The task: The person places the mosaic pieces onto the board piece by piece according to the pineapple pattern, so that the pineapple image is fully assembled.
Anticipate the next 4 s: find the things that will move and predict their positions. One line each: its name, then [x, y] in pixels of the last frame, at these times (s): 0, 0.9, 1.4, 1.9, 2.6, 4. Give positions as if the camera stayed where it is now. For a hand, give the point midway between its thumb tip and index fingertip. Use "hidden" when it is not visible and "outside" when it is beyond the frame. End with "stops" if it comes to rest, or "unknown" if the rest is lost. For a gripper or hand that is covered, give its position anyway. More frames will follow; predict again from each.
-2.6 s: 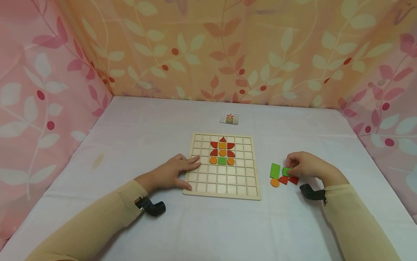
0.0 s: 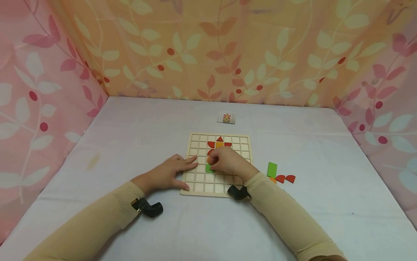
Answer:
orange round tile: [273, 181] [273, 181] [273, 181] [271, 181] [266, 179] [220, 168]
right hand: [209, 169] [252, 161] [273, 178] [272, 183] [267, 179] [218, 167]

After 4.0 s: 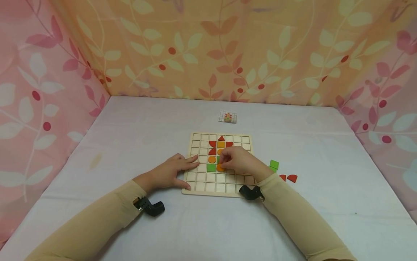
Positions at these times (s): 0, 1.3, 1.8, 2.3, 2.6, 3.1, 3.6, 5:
green square tile: [274, 165] [274, 165] [274, 165] [273, 164] [274, 164] [264, 161] [237, 164] [230, 168]
right hand: [219, 167] [237, 153] [264, 155] [275, 165] [275, 165] [264, 161] [238, 163] [230, 170]

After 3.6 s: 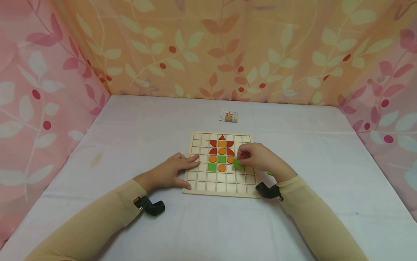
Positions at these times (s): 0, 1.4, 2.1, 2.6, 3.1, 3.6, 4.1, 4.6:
green square tile: [238, 163] [231, 168] stops
red quarter-circle tile: [283, 177] [283, 177] [283, 177] [283, 177] [283, 177] [282, 177] [279, 173] [257, 166]
right hand: [238, 162] [231, 170] [232, 170] [241, 164] [275, 168] [284, 179] [281, 176] [256, 171]

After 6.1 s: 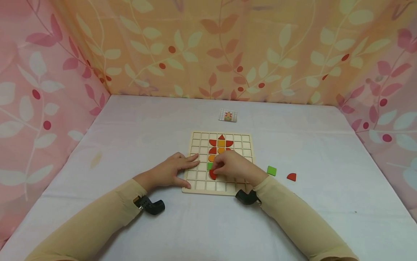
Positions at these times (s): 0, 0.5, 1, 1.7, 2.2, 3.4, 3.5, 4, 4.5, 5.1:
green square tile: [272, 170] [272, 170] [272, 170] [272, 170] [272, 170] [272, 170] [272, 170] [271, 170] [272, 170] [259, 166]
right hand: [212, 174] [210, 175] [212, 176] [210, 175] [210, 176] [255, 161] [261, 162] [271, 170] [274, 172] [261, 165]

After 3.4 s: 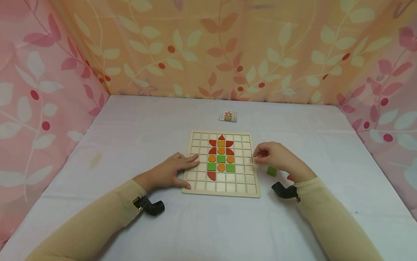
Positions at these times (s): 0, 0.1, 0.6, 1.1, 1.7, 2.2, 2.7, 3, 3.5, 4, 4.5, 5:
green square tile: [272, 171] [272, 171] [271, 170] [272, 170] [259, 166] [236, 166] [223, 172] [221, 175] stops
right hand: [255, 161] [261, 162] [271, 170] [274, 172] [262, 165] [237, 165] [223, 170] [222, 172] [222, 176] [223, 175] [255, 165] [291, 173]

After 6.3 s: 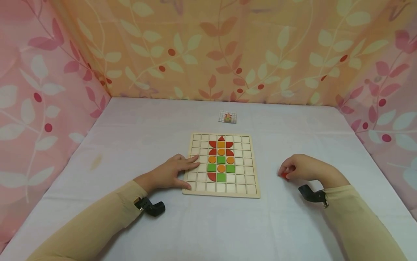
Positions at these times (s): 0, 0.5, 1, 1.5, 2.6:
red quarter-circle tile: [285, 175] [276, 167] [245, 173] [231, 177] hidden
right hand: [284, 177] [272, 170] [244, 172] [231, 176] unknown

